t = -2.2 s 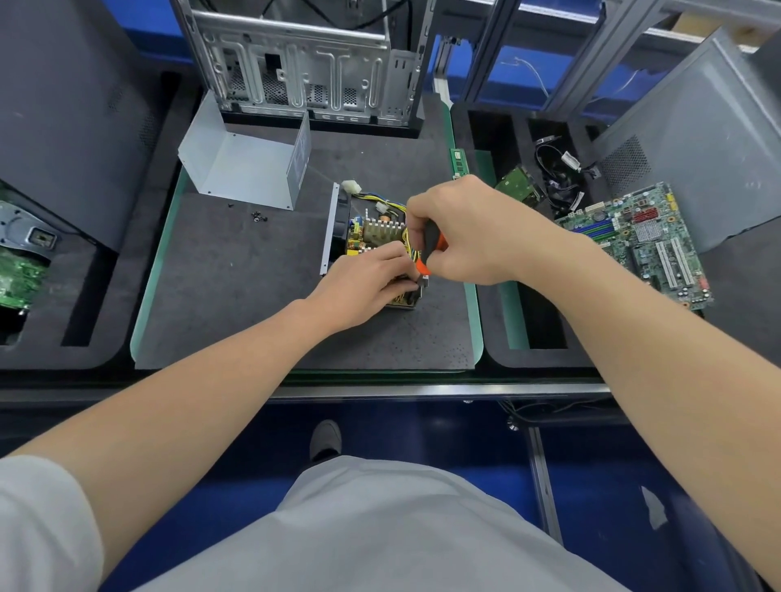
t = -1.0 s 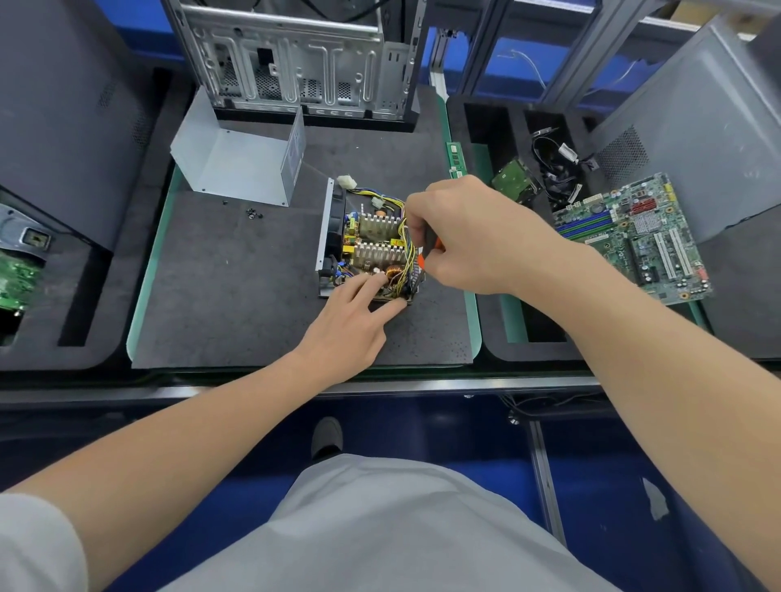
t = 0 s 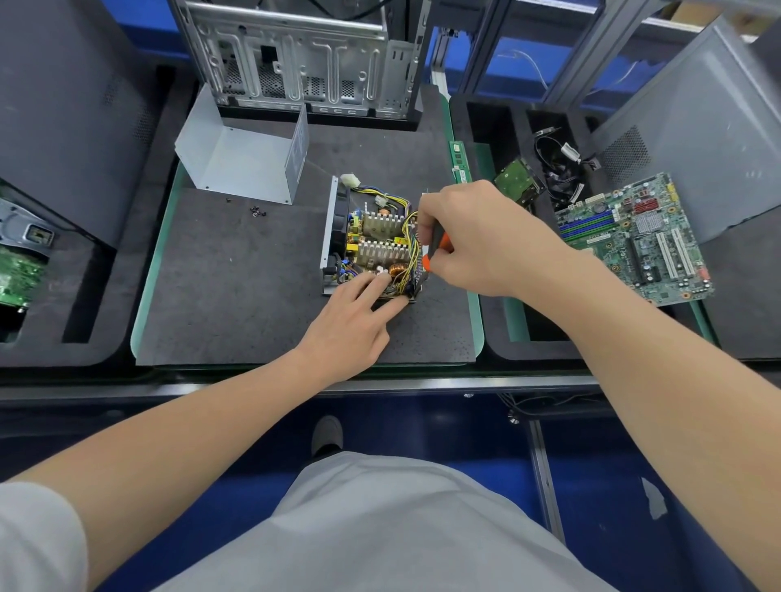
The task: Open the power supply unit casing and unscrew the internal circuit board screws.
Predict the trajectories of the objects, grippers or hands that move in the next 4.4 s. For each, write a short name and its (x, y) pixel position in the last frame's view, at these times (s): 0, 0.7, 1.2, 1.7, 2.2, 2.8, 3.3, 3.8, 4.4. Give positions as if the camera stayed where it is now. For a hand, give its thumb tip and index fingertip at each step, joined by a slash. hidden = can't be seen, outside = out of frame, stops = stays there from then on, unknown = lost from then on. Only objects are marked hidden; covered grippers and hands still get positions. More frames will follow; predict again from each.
right hand: (438, 248)/(427, 241) (439, 250)/(428, 243) (438, 249)/(429, 239) (441, 247)/(433, 240) (433, 256)/(423, 240) (420, 254)/(415, 242) (401, 225)/(433, 220) (427, 249)/(425, 227) (439, 253)/(419, 235)

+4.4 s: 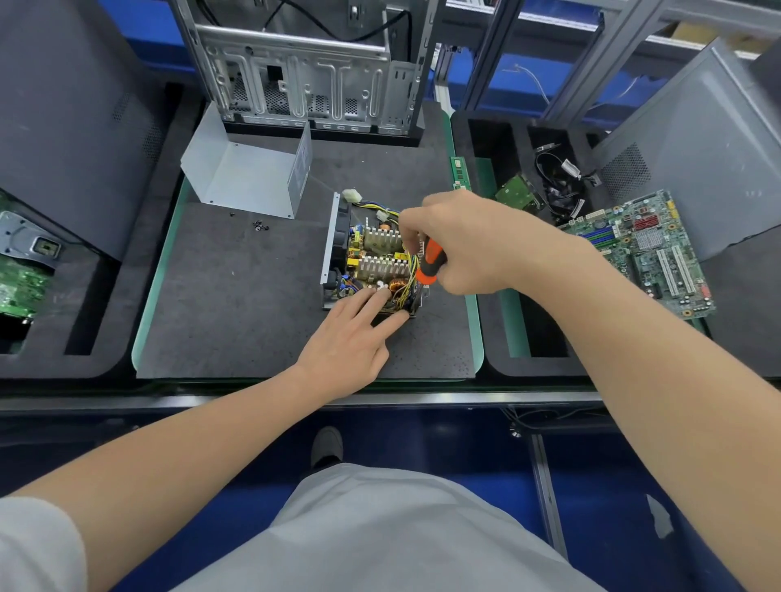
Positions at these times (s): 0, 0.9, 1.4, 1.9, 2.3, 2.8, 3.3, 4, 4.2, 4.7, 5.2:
orange and black screwdriver: (428, 266) (426, 276) (425, 269) (427, 272) (429, 267) (434, 251) (430, 255) (429, 264) (421, 262) (329, 245) (315, 197)
left hand: (379, 340)/(395, 313) (379, 340)/(395, 314) (379, 340)/(396, 313) (378, 338)/(398, 313) (378, 338)/(396, 313) (379, 340)/(394, 314) (382, 326)/(385, 305) (398, 320)/(391, 322) (383, 317)/(375, 318) (272, 267)/(269, 267) (277, 236)/(272, 234)
right hand: (438, 271)/(418, 254) (400, 248)/(432, 245) (422, 273)/(414, 252) (414, 252)/(410, 249) (425, 262)/(412, 252) (425, 258)/(412, 246) (424, 252)/(414, 240) (416, 261)/(411, 246) (415, 257)/(410, 243) (323, 236)/(325, 227) (305, 190)/(316, 177)

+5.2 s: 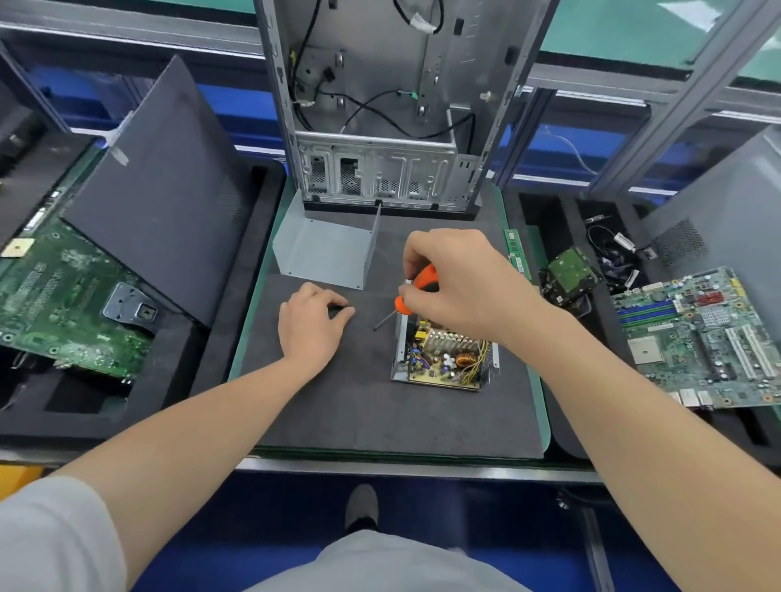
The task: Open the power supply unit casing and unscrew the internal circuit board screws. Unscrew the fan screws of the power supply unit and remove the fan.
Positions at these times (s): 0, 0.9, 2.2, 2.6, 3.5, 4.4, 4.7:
orange and black screwdriver: (411, 294) (479, 278) (505, 290) (524, 316) (528, 250) (501, 198) (504, 205)
power supply unit: (444, 345) (453, 342) (483, 360) (507, 366) (484, 312) (477, 305) (481, 306)
left hand: (349, 309)/(343, 306) (402, 294)/(411, 281) (438, 367)/(427, 342) (492, 341)/(455, 340) (437, 262)/(438, 285) (425, 266)/(434, 259) (426, 292)/(420, 266)
right hand: (402, 288)/(413, 277) (476, 271)/(487, 264) (513, 300)/(522, 304) (507, 331)/(501, 332) (490, 272)/(505, 278) (503, 188)/(526, 172) (505, 180)/(532, 157)

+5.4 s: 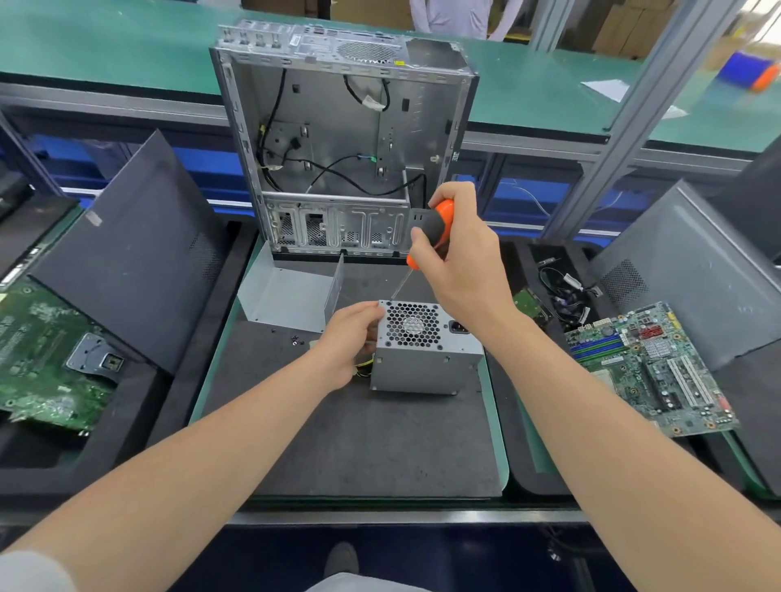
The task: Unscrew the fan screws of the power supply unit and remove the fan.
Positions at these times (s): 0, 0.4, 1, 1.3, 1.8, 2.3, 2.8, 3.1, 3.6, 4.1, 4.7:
orange and black screwdriver: (422, 247) (417, 241) (416, 238) (407, 234) (399, 233) (395, 233) (405, 231) (400, 231) (400, 232) (402, 241) (401, 240)
left hand: (380, 313)/(395, 314) (382, 313)/(391, 314) (383, 310)/(394, 313) (383, 312)/(394, 315) (386, 309)/(394, 314) (386, 307)/(396, 312) (385, 310)/(395, 316) (394, 304)/(399, 293) (391, 301)/(395, 298) stops
right hand: (417, 230)/(433, 210) (412, 226)/(427, 205) (410, 221)/(425, 200) (399, 228)/(406, 200) (380, 204)/(416, 202) (403, 231)/(381, 233) (396, 226)/(400, 217) (405, 228)/(390, 218) (389, 227)/(392, 219) (374, 201)/(414, 198) (366, 212)/(401, 198)

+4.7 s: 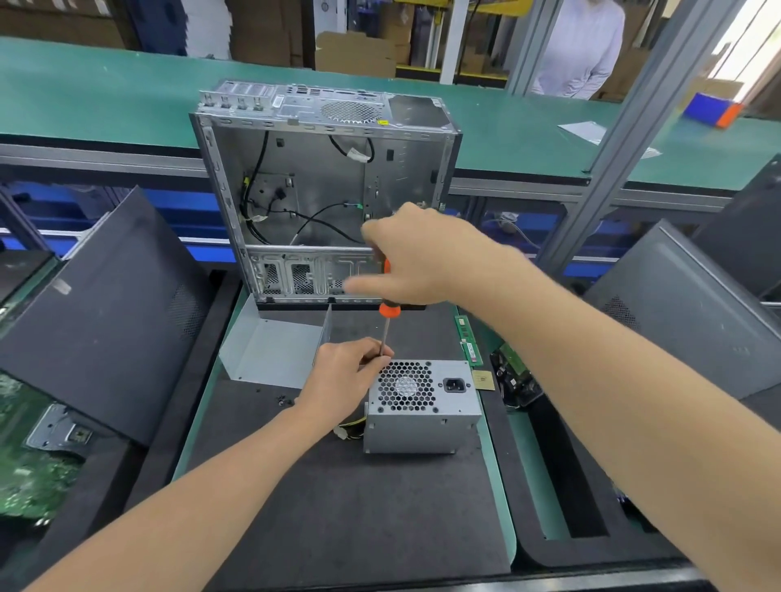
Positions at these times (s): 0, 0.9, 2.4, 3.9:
orange and black screwdriver: (390, 305) (384, 309) (385, 304) (381, 277)
left hand: (382, 358)/(385, 357) (382, 358)/(386, 355) (382, 358)/(385, 356) (360, 342)/(368, 326)
right hand: (352, 279)/(389, 261) (351, 274)/(394, 265) (360, 268)/(382, 271) (375, 258)/(373, 248)

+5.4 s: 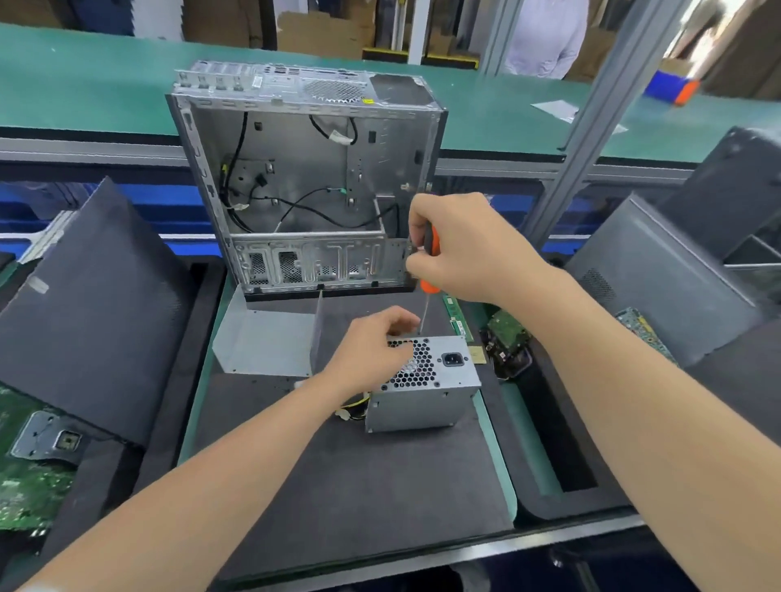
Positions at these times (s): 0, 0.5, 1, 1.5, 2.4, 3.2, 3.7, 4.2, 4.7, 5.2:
orange and black screwdriver: (431, 271) (453, 280) (455, 277) (454, 289) (449, 277) (444, 291) (455, 285) (447, 273) (445, 273) (454, 282)
left hand: (407, 346)/(420, 327) (417, 358)/(431, 346) (416, 354)/(417, 346) (427, 345)/(413, 337) (427, 343)/(423, 351) (430, 337)/(436, 331) stops
right hand: (418, 254)/(422, 244) (446, 264)/(449, 255) (448, 263)/(452, 253) (435, 241)/(470, 248) (431, 256)/(457, 249) (428, 253)/(450, 252) (415, 249)/(474, 242) (462, 273)/(431, 262) (435, 265)/(437, 261) (411, 236)/(468, 237)

